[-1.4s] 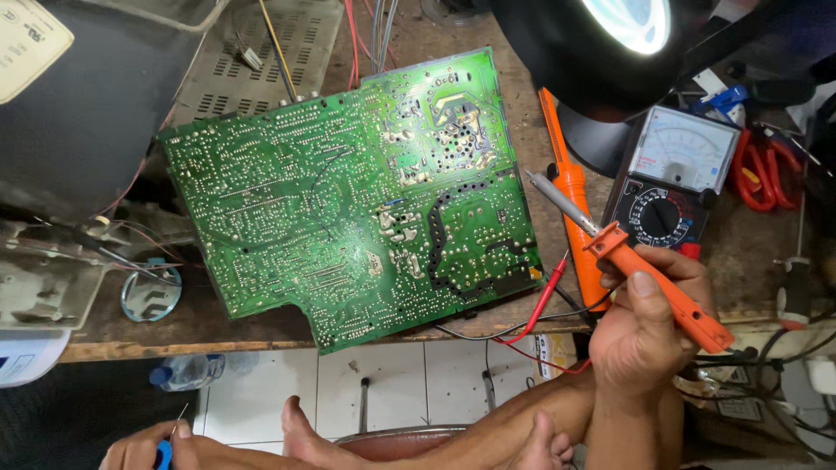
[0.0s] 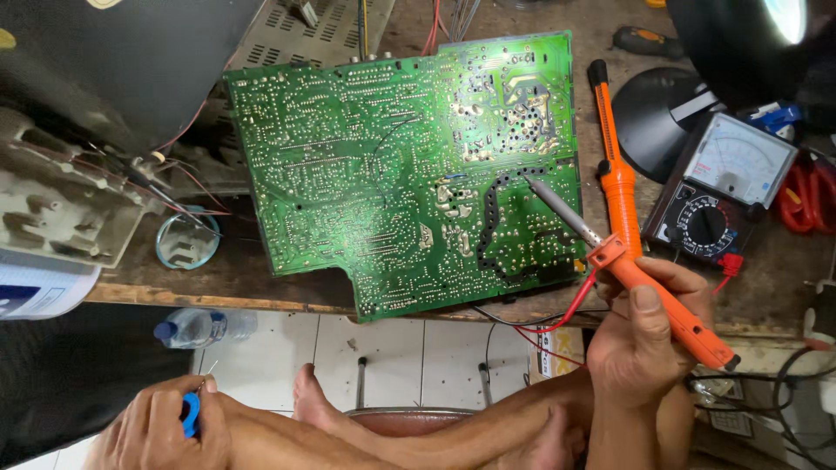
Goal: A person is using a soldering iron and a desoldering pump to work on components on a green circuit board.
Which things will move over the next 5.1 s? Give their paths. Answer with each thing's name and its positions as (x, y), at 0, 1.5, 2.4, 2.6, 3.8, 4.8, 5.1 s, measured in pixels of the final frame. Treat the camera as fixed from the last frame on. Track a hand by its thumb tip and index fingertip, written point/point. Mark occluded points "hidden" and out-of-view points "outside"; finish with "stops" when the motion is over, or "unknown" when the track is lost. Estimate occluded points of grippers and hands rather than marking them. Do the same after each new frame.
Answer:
orange-handled soldering iron: (627, 270) (656, 266) (633, 267) (619, 265) (599, 258) stops
small blue solder wire spool: (191, 414) (186, 409) (181, 417) (171, 422) (460, 142) (463, 148) (465, 146)
left hand: (195, 386)/(203, 385) (196, 382)/(193, 391) (195, 382)/(190, 392) (196, 383)/(193, 382) (484, 156)/(478, 164) stops
right hand: (643, 294)/(648, 267) (671, 293)/(673, 260) (642, 292)/(651, 262) (633, 287)/(641, 259) (605, 280)/(621, 251) stops

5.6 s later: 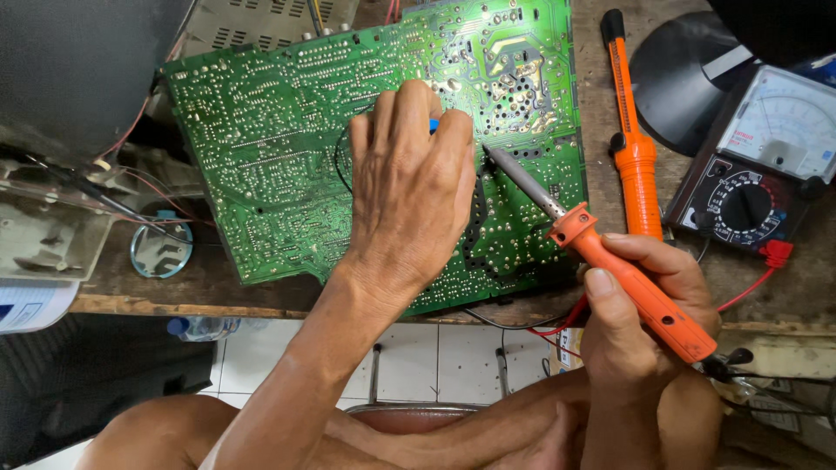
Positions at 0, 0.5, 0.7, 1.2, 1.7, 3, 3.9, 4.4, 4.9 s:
orange-handled soldering iron: (596, 251) (594, 251) (594, 251) (601, 247) (583, 247) (616, 250) (653, 375) (735, 409) (708, 322)
small blue solder wire spool: (432, 127) (411, 132) (415, 130) (426, 123) (430, 117) (332, 254) (335, 391) (224, 339) (197, 348)
left hand: (458, 135)/(451, 148) (450, 149)/(438, 149) (446, 144)/(436, 155) (456, 137)/(445, 147) (456, 128)/(446, 141) (382, 234)/(377, 233) (349, 385)/(346, 384) (247, 341)/(221, 309) (216, 335)/(223, 324)
right hand: (601, 275)/(625, 243) (598, 277)/(623, 244) (600, 278)/(624, 243) (611, 278)/(630, 238) (584, 273)/(611, 244) (619, 282)/(646, 245) (683, 409)/(676, 370) (781, 450)/(773, 412) (737, 360)/(735, 313)

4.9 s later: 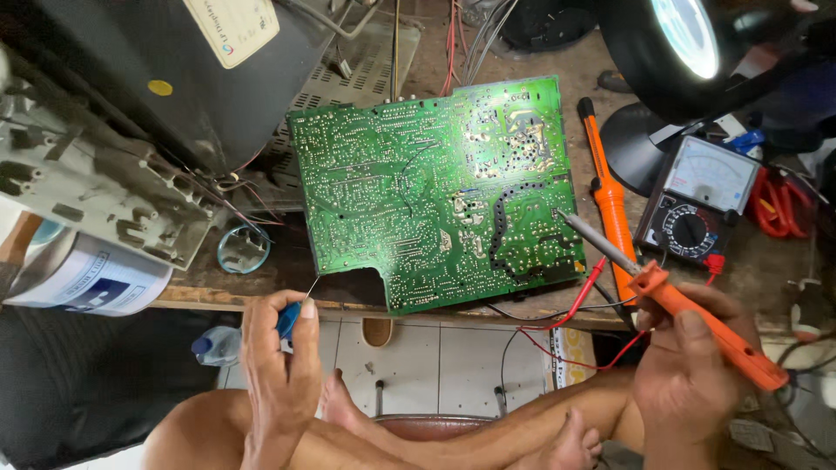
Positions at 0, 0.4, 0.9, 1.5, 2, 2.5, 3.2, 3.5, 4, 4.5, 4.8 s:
orange-handled soldering iron: (667, 298) (623, 228) (588, 231) (573, 230) (574, 233) (597, 238) (600, 220) (582, 234) (569, 234) stops
small blue solder wire spool: (289, 320) (342, 291) (418, 204) (448, 174) (445, 176) (342, 285) (409, 224) (431, 187) (450, 183) stops
left hand: (305, 309)/(307, 304) (373, 273)/(371, 270) (445, 195)/(444, 194) (464, 165)/(462, 172) (459, 167)/(458, 171) (364, 269)/(363, 266) (435, 212)/(424, 198) (449, 179)/(448, 186) (452, 169)/(452, 176) stops
right hand: (688, 319)/(685, 291) (634, 243)/(643, 218) (601, 248)/(602, 223) (579, 245)/(587, 222) (581, 249)/(590, 226) (612, 257)/(619, 235) (613, 232)/(618, 209) (586, 247)/(600, 224) (572, 249)/(580, 226) stops

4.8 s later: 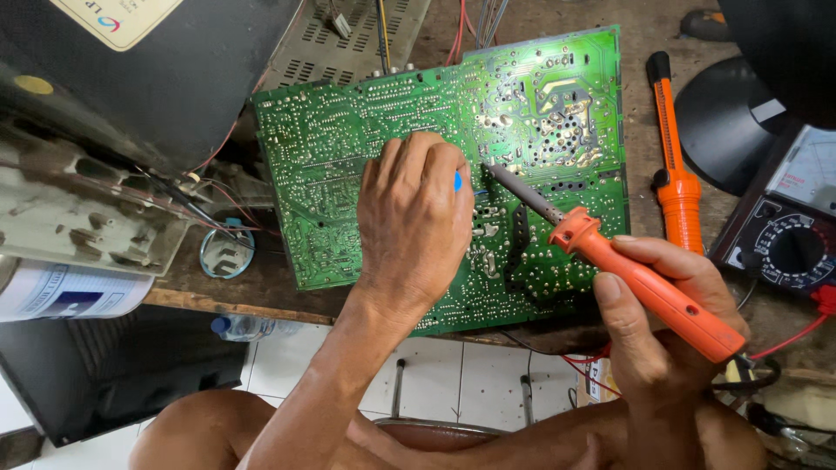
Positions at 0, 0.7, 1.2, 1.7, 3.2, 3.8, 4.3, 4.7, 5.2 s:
orange-handled soldering iron: (609, 257) (605, 257) (605, 257) (622, 255) (620, 251) (611, 254) (609, 255) (638, 249) (615, 255)
right hand: (611, 277)/(628, 242) (605, 276)/(624, 243) (606, 278)/(625, 242) (626, 279)/(648, 242) (621, 275)/(644, 238) (613, 273)/(632, 241) (609, 275)/(628, 242) (640, 273)/(668, 240) (617, 275)/(639, 241)

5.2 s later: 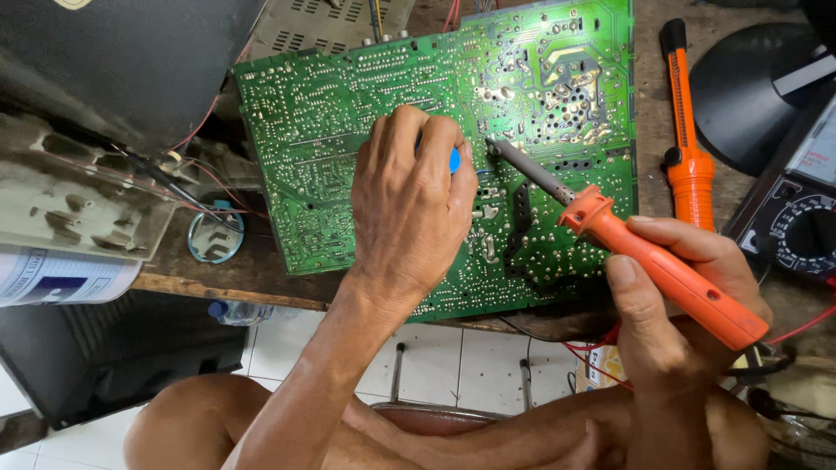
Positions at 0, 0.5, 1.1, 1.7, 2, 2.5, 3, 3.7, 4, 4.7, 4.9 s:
orange-handled soldering iron: (622, 239) (636, 238) (620, 238) (635, 239) (635, 238) (629, 239) (643, 243) (617, 241) (613, 240) (650, 238) (685, 250)
small blue solder wire spool: (452, 159) (450, 158) (451, 157) (452, 159) (451, 159) (453, 161) (448, 162) (451, 153) (451, 152) (405, 192) (288, 280)
left hand: (458, 144)/(451, 150) (458, 146)/(451, 150) (459, 142)/(452, 152) (459, 144)/(452, 151) (456, 145)/(451, 154) (459, 148)/(452, 153) (454, 148)/(450, 152) (461, 144)/(452, 150) (457, 138)/(452, 149) (422, 168)/(419, 176) (320, 253)/(312, 249)
right hand: (624, 260)/(648, 223) (638, 258)/(666, 224) (619, 259)/(643, 225) (635, 262)/(663, 223) (637, 262)/(665, 225) (631, 260)/(656, 224) (643, 265)/(668, 228) (616, 262)/(642, 228) (612, 261)/(634, 229) (653, 266)/(687, 228) (691, 277)/(728, 237)

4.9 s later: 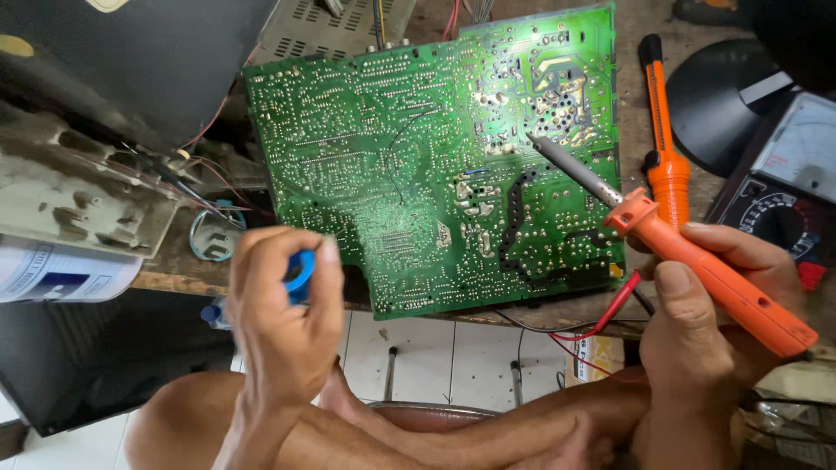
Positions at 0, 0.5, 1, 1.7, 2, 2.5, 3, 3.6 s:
orange-handled soldering iron: (666, 243) (632, 257) (599, 212) (588, 213) (594, 211) (616, 207) (657, 244) (590, 231)
small blue solder wire spool: (298, 274) (400, 379) hidden hidden hidden hidden hidden hidden
left hand: (329, 248)/(320, 244) (416, 381)/(414, 364) (440, 369)/(437, 368) (441, 369)/(441, 372) (443, 370)/(441, 372) (445, 369)/(442, 369) (444, 374)/(438, 368) (434, 368)/(435, 366)
right hand: (672, 267)/(704, 231) (641, 286)/(664, 253) (610, 227)/(624, 197) (595, 230)/(617, 202) (602, 227)/(619, 206) (634, 226)/(646, 201) (684, 272)/(694, 239) (602, 258)/(623, 228)

